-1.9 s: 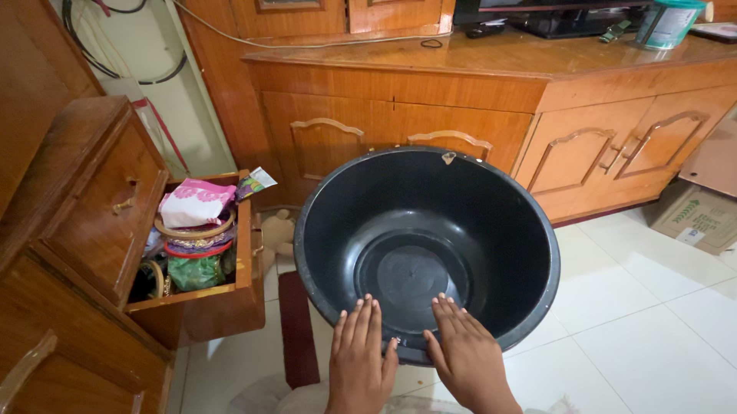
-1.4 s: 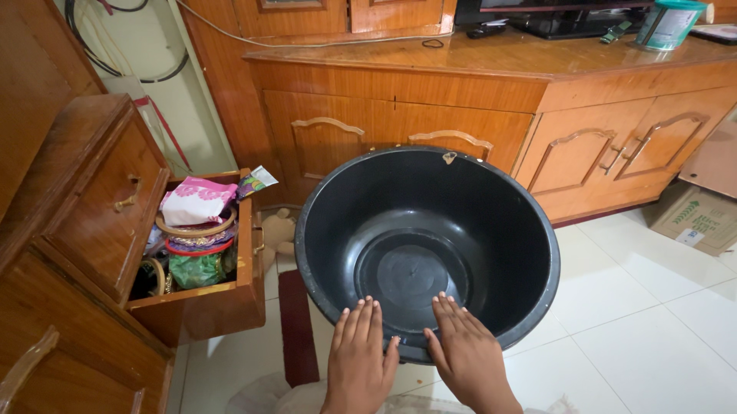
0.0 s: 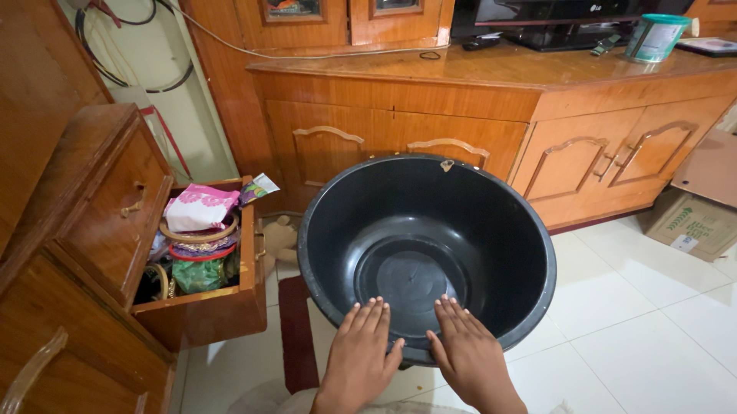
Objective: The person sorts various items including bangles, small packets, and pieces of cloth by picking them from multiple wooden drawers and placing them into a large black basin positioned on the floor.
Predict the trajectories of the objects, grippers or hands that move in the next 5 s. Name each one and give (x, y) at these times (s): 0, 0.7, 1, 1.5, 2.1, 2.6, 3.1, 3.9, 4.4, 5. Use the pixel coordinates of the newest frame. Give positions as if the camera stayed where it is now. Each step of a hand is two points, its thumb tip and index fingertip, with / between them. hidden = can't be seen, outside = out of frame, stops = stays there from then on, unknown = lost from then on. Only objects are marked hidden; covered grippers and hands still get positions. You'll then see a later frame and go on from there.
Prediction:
large black plastic basin: (426, 258) (426, 258) (425, 265) (428, 271) (522, 294) (666, 350) (687, 378) (604, 323) (464, 288) (465, 292)
left hand: (400, 340)/(382, 305) (386, 349)/(388, 318) (353, 315)/(311, 291) (341, 343)/(333, 320) (463, 304)/(439, 270) (471, 343)/(478, 317) (466, 354)/(478, 335) (509, 394)/(469, 325) (381, 407)/(371, 358) (380, 315)/(397, 315)
right hand: (431, 334)/(441, 303) (388, 377)/(403, 327) (410, 382)/(413, 383) (442, 410)/(429, 393) (553, 406)/(579, 405) outside outside outside (474, 398)/(474, 393) (477, 394)/(481, 387)

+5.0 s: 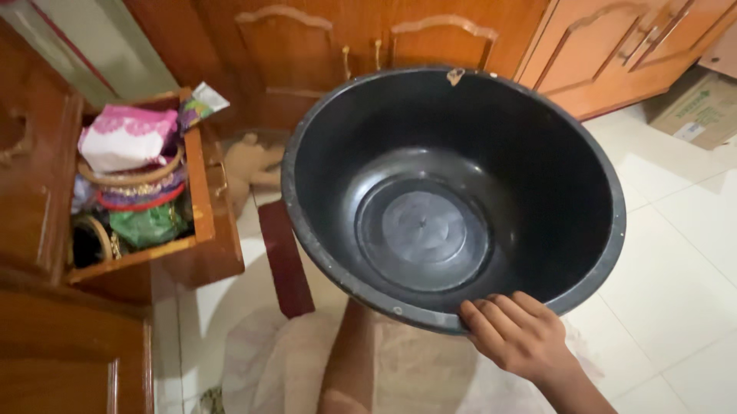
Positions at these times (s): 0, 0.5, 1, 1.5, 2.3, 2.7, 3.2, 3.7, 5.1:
large black plastic basin: (453, 198) (442, 191) (448, 194) (456, 202) (428, 212) stops
pink and white paper packet: (127, 139) (127, 139) (127, 139) (127, 139) (127, 139) (127, 139) (115, 133) (144, 84) (424, 234)
left hand: (353, 223)/(372, 222) (404, 265)/(420, 262) (443, 266)/(454, 264) (381, 332)/(371, 309) (223, 255)/(159, 219) (211, 243)/(176, 235) (201, 243)/(169, 235) (224, 231)/(168, 218) (240, 245)/(196, 209)
right hand: (461, 306)/(467, 299) (468, 310)/(472, 304) (471, 307)/(475, 303) (465, 347)/(467, 320) (248, 252)/(226, 187) (208, 174)/(179, 146) (129, 174)/(97, 146) (161, 75)/(135, 44) (307, 163)/(288, 139)

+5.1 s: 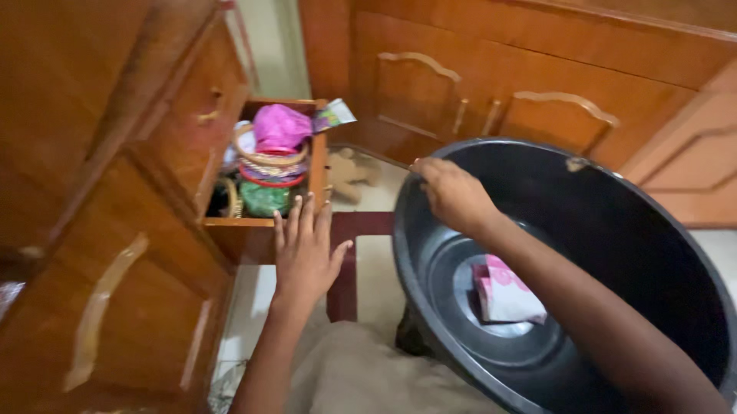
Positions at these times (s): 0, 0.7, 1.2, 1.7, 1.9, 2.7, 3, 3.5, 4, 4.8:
dark printed plastic packet: (333, 115) (339, 109) (323, 120) (416, 145) (489, 198) (487, 297) stops
wooden embroidery hoop: (269, 147) (269, 147) (269, 147) (269, 147) (269, 147) (269, 147) (269, 147) (251, 142) (253, 106) (355, 155)
left hand: (348, 243)/(325, 203) (334, 252)/(311, 202) (334, 246)/(312, 201) (342, 244)/(310, 205) (341, 245)/(309, 206) (374, 237)/(358, 208) (279, 195)/(263, 178) (279, 176)/(256, 156) (265, 166)/(219, 133) (362, 213)/(335, 205)
right hand: (422, 191)/(413, 167) (340, 137)/(318, 108) (332, 118)/(329, 92) (474, 121)/(455, 96) (554, 190)/(537, 166) (464, 218)/(466, 208) (346, 169)/(344, 150) (270, 157)/(262, 149) (266, 123)/(258, 111) (383, 195)/(377, 188)

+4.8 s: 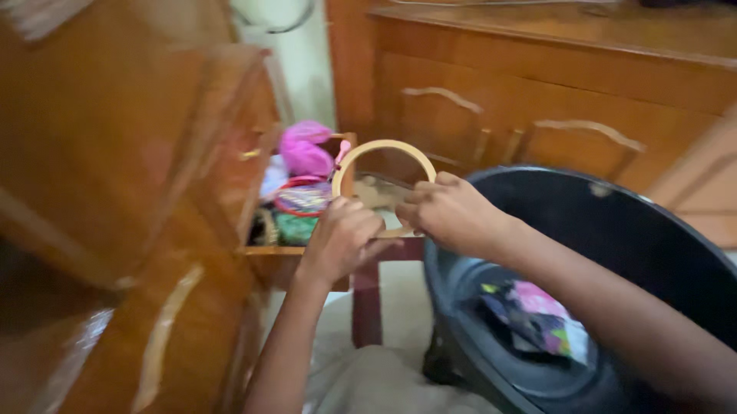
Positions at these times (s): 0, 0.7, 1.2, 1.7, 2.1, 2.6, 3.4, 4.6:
wooden embroidery hoop: (385, 187) (556, 309) (541, 342) (541, 357) stops
beaded ornament with purple back: hidden hidden hidden hidden (319, 201) (311, 197) (370, 170) (511, 368)
beaded ornament with purple back: hidden hidden hidden hidden hidden (314, 171) (437, 170) (520, 335)
left hand: (396, 244)/(371, 238) (523, 331)/(529, 328) (536, 306)/(541, 274) (327, 209)/(319, 173) (326, 217)/(314, 206) (307, 177)/(298, 171) (368, 167)/(374, 149) (510, 272)/(500, 258)
right hand: (415, 227)/(410, 220) (587, 340)/(572, 324) (592, 365)/(572, 340) (461, 198)/(450, 187) (341, 177)/(324, 154) (327, 177)/(322, 171) (452, 162)/(444, 153) (533, 295)/(524, 287)

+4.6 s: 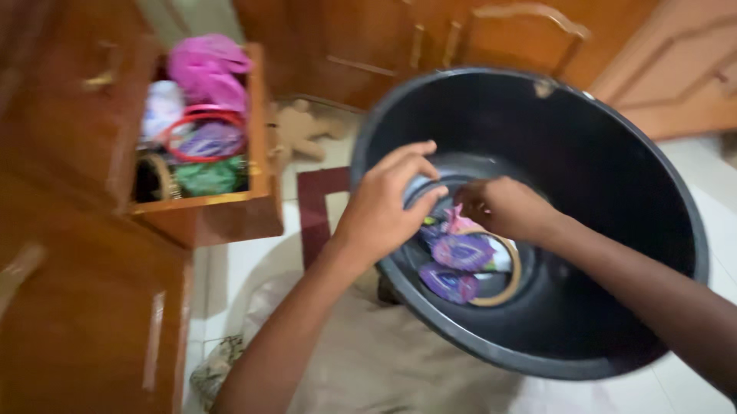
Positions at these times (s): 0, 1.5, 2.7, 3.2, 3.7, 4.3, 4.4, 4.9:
red plastic hoop: (204, 137) (222, 130) (457, 242) (446, 254) stops
beaded ornament with purple back: (210, 140) (210, 140) (210, 140) (210, 140) (193, 132) (181, 129) (183, 128) (369, 122)
left hand: (437, 195)/(427, 179) (176, 135)/(166, 111) (418, 243)/(409, 218) (288, 234)/(274, 210) (193, 161)/(187, 143) (153, 136)/(150, 122) (153, 135)/(139, 112) (355, 135)/(341, 87)
right hand: (465, 214)/(457, 206) (262, 129)/(239, 115) (474, 266)/(480, 262) (366, 164)/(336, 142) (219, 163)/(196, 142) (205, 127)/(206, 127) (208, 120)/(195, 112) (406, 131)/(402, 90)

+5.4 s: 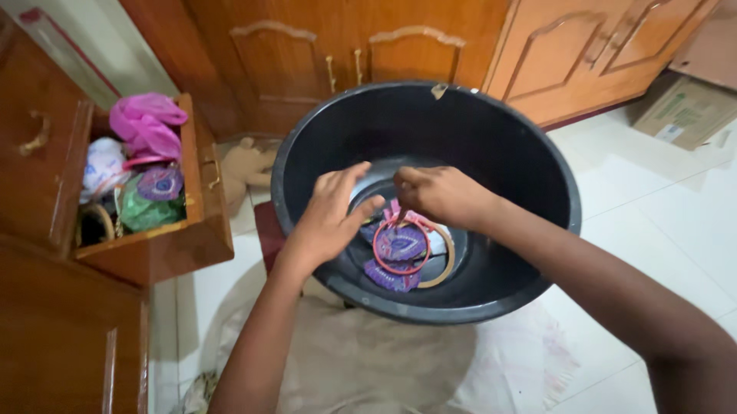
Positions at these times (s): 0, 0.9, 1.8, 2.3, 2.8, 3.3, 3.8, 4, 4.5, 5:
beaded ornament with purple back: (401, 207) (409, 246) stops
beaded ornament with purple back: (160, 183) (160, 183) (160, 183) (160, 183) (161, 188) (189, 202) (357, 208) (385, 217) (411, 225) (394, 233)
left hand: (381, 202)/(366, 163) (213, 244)/(184, 220) (222, 257)/(190, 224) (210, 256)/(185, 227) (220, 254)/(175, 223) (192, 237)/(120, 214) (341, 214)/(324, 179) (364, 223)/(364, 207) (377, 233)/(391, 221) (270, 211)/(263, 190)
right hand: (409, 212)/(402, 214) (411, 203)/(396, 196) (326, 182)/(316, 175) (193, 172)/(170, 152) (176, 202)/(171, 194) (203, 194)/(188, 188) (370, 218)/(351, 187) (404, 219)/(392, 202) (448, 249)/(419, 224) (373, 186)/(363, 179)

